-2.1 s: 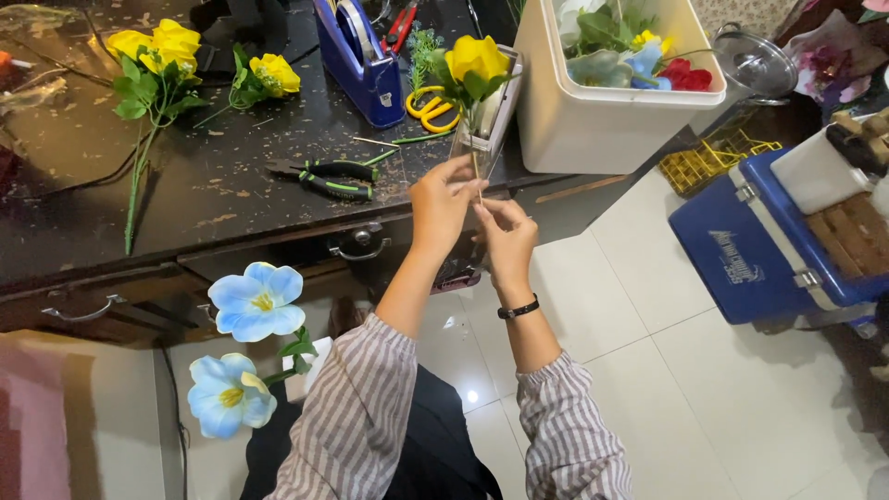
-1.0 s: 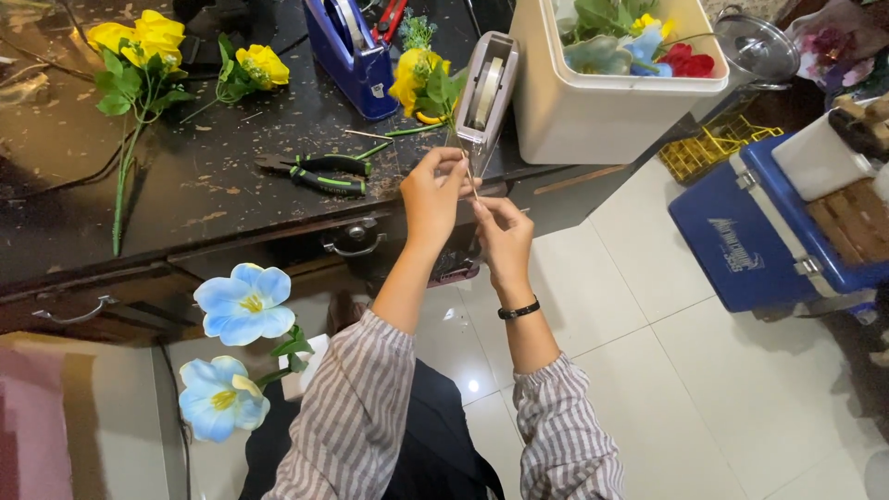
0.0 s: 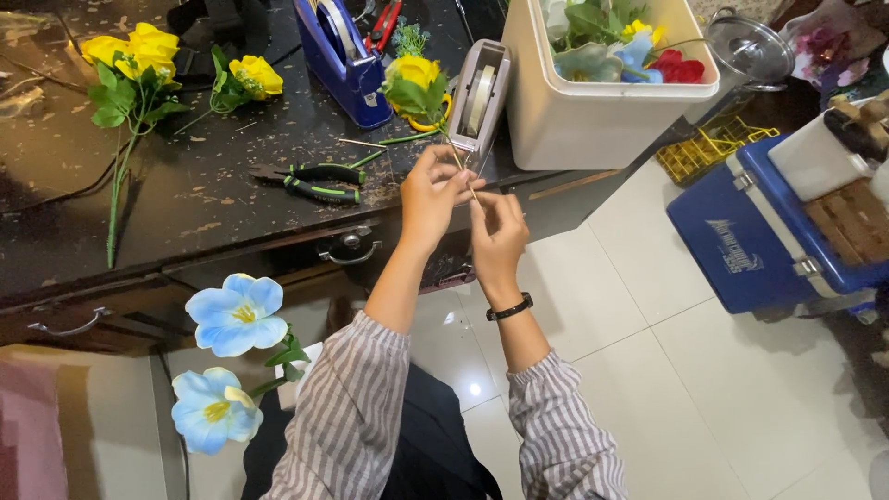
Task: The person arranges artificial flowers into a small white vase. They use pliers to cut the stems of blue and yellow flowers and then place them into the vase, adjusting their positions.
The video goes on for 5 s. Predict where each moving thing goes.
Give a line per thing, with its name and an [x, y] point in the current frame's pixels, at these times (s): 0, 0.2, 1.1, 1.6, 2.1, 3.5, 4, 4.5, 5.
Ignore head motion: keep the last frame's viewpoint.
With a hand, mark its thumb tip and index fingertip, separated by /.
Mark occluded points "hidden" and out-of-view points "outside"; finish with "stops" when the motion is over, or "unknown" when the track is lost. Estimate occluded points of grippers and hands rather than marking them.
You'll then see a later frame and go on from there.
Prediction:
yellow rose on a wooden stick: [421, 97] [441, 83] [449, 84] [432, 102] [457, 101] [391, 268] [375, 389] [345, 400] [371, 420]
left hand: [463, 174]/[462, 150] [463, 176]/[465, 142] [456, 175]/[454, 146] [469, 175]/[455, 148] [469, 165]/[461, 158] [440, 328]/[449, 323] [392, 394]/[383, 376] [353, 445]/[343, 474] [331, 499]/[328, 474]
right hand: [476, 200]/[471, 199] [472, 198]/[474, 194] [469, 208]/[471, 204] [482, 216]/[483, 217] [469, 213]/[471, 212] [456, 348]/[455, 346] [400, 420]/[407, 398] [368, 439]/[370, 441] [369, 461]/[361, 455]

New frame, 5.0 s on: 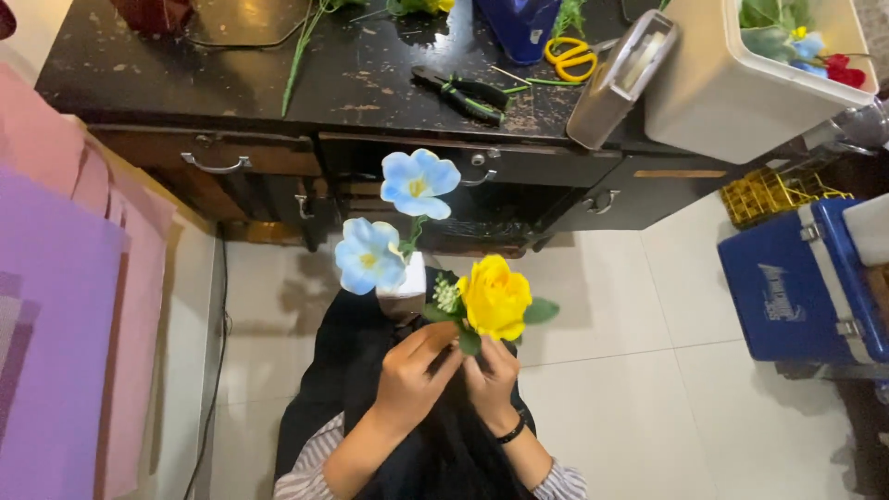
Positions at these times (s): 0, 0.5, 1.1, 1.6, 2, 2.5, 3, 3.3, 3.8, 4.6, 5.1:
yellow rose on a wooden stick: [490, 303] [616, 220] [541, 197] [424, 210] [370, 208] [343, 190] [357, 177] [369, 192] [361, 192] [354, 185] [354, 185]
small white vase block: [403, 286] [406, 293] [414, 298] [406, 282] [406, 290] [407, 300] [410, 284] [410, 288] [401, 281] [416, 282] [419, 269]
left hand: [461, 347]/[460, 328] [410, 304]/[376, 259] [403, 326]/[398, 277] [409, 311]/[397, 266] [388, 282]/[393, 264] [403, 291]/[384, 256] [410, 295]/[373, 253] [409, 296]/[372, 254] [404, 291]/[373, 253] [407, 301]/[379, 257] [407, 300]/[381, 256]
right hand: [467, 344]/[461, 338] [500, 257]/[509, 264] [449, 253]/[446, 263] [405, 268]/[418, 234] [392, 254]/[392, 247] [387, 237]/[388, 230] [442, 250]/[444, 243] [395, 223]/[398, 218] [392, 216]/[395, 216] [469, 214]/[465, 208] [409, 40]/[377, 10]

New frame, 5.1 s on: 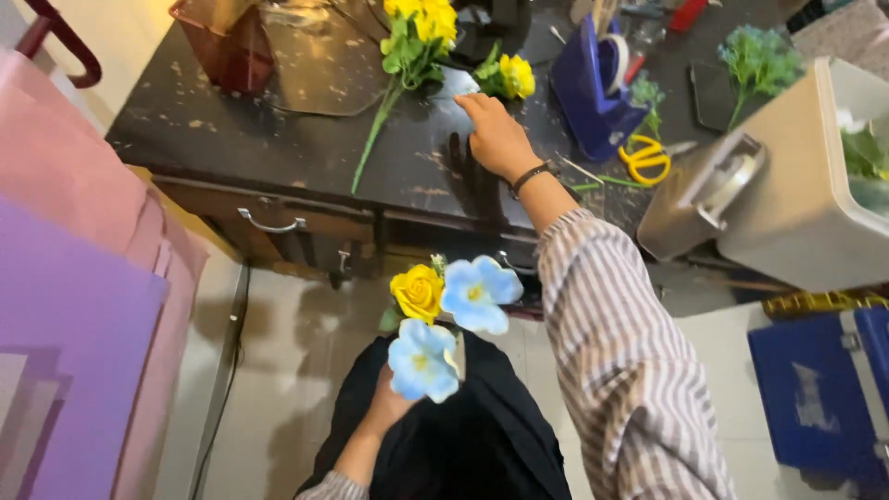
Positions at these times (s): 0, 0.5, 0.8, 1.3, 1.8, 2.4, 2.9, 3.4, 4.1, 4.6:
yellow rose with short stem: [506, 76] [517, 93] [648, 106] [470, 435] [472, 440] [490, 338] [492, 329] [479, 376] [392, 425] [383, 410]
light blue flower with long stem: [479, 293] [479, 293] [479, 293] [479, 293] [479, 293] [479, 293] [479, 293] [479, 293] [479, 284] [507, 294]
small white vase block: [457, 354] [449, 362] [444, 368] [444, 368] [444, 368] [445, 387] [449, 385] stops
left hand: [441, 387]/[420, 337] [433, 381]/[413, 335] [421, 408]/[423, 404] [524, 461]/[527, 451] [466, 451]/[464, 442] [453, 399]/[453, 378] [434, 390]/[437, 376] [453, 400]/[441, 382] [405, 422]/[396, 426] [402, 412]/[395, 403]
right hand: [484, 130]/[456, 98] [474, 107]/[467, 103] [695, 187]/[709, 198] [526, 464]/[527, 474] [471, 458]/[470, 452] [457, 362]/[458, 358] [454, 354]/[454, 349] [449, 378]/[459, 371] [465, 299]/[473, 274] [476, 302]/[481, 283]

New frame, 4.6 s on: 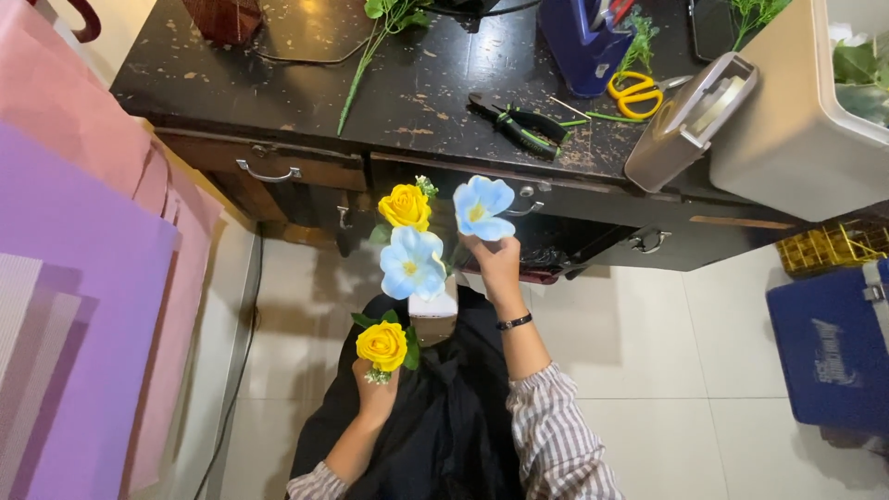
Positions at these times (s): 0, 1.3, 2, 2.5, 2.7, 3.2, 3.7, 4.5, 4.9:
yellow rose with short stem: [382, 346] [357, 317] [384, 320] [381, 314] [376, 314] [376, 312] [375, 311] [343, 264] [363, 261]
light blue flower: [413, 264] [413, 264] [457, 261] [469, 238] [451, 226] [412, 241] [409, 249] [401, 257] [393, 299]
left hand: [402, 350]/[395, 342] [395, 322]/[400, 315] [417, 323]/[416, 308] [412, 322]/[417, 308] [410, 322]/[418, 317] [409, 321]/[418, 321] [409, 321]/[418, 322] [407, 300]/[394, 309] [426, 301]/[407, 293]
right hand: [461, 233]/[468, 218] [440, 296]/[447, 291] [455, 295]/[461, 308] [443, 275]/[446, 279] [435, 275]/[438, 277] [433, 294]/[433, 292] [435, 293]/[432, 299] [436, 294]/[438, 288] [449, 301]/[476, 268]

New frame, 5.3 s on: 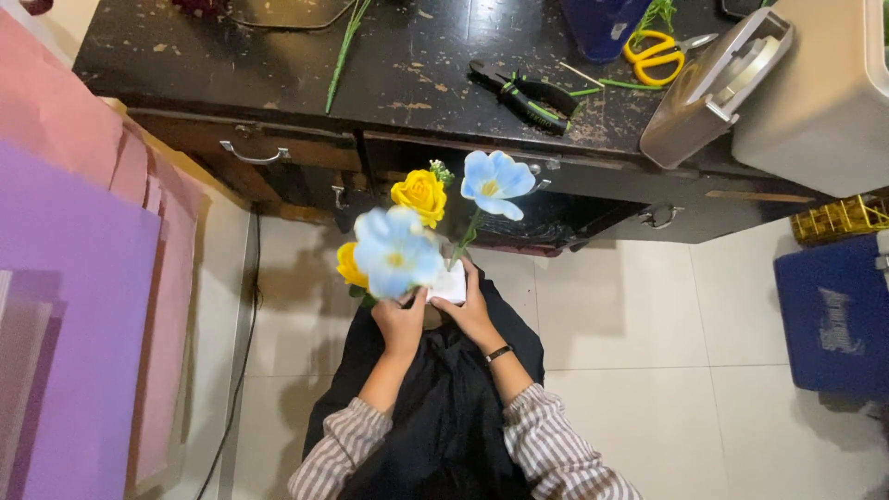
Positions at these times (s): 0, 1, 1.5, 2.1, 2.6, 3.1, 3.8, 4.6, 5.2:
yellow rose with short stem: [351, 267] [349, 274] [338, 297] [470, 321] [476, 335] [487, 263] [495, 268] [507, 277] [523, 278]
light blue flower: [396, 254] [409, 267] [407, 258] [407, 258] [407, 258] [407, 258] [407, 258] [430, 268] [471, 308]
small white vase block: [447, 286] [452, 295] [446, 296] [470, 314] stops
left hand: [423, 286]/[410, 295] [406, 304]/[392, 314] [369, 320]/[388, 312] [448, 339]/[446, 339] [461, 340]/[467, 330] [412, 328]/[423, 323] [411, 325]/[414, 317] [429, 291]/[424, 275] [436, 294]/[441, 280]
right hand: [427, 298]/[460, 254] [429, 303]/[464, 256] [442, 293]/[443, 292] [526, 252]/[557, 213] [476, 314]/[477, 299] [466, 257]/[469, 246] [468, 266]/[473, 259] [474, 290]/[478, 284] [481, 290]/[483, 286]

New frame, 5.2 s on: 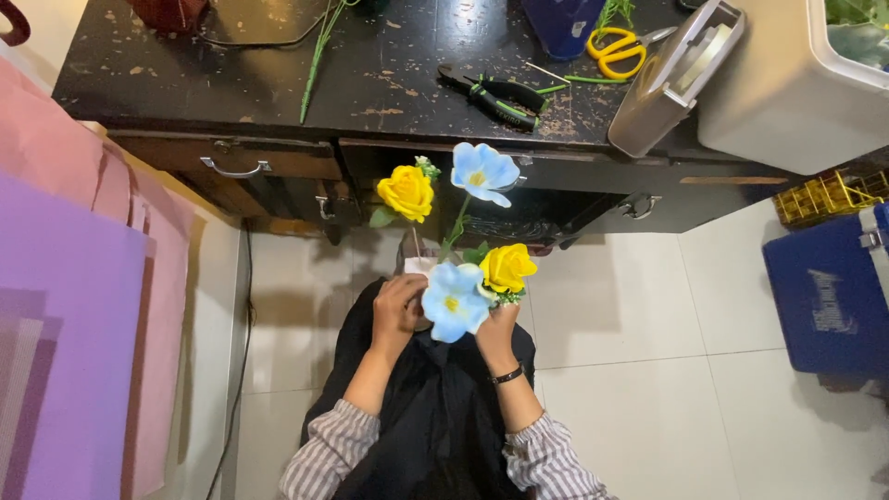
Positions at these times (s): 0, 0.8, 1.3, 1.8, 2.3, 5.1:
yellow rose with short stem: [506, 271] [498, 274] [485, 266] [475, 259] [472, 259] hidden
light blue flower: [454, 301] [412, 254] [398, 259] [400, 260] [398, 260] [437, 297]
left hand: [422, 293]/[427, 279] [417, 279]/[387, 263] [425, 288]/[395, 270] [419, 289]/[400, 274] [417, 294]/[390, 274] unknown
right hand: [465, 285]/[467, 282] [468, 288]/[466, 290] [455, 274]/[458, 273] [458, 273]/[461, 266] [458, 278]/[464, 266] outside

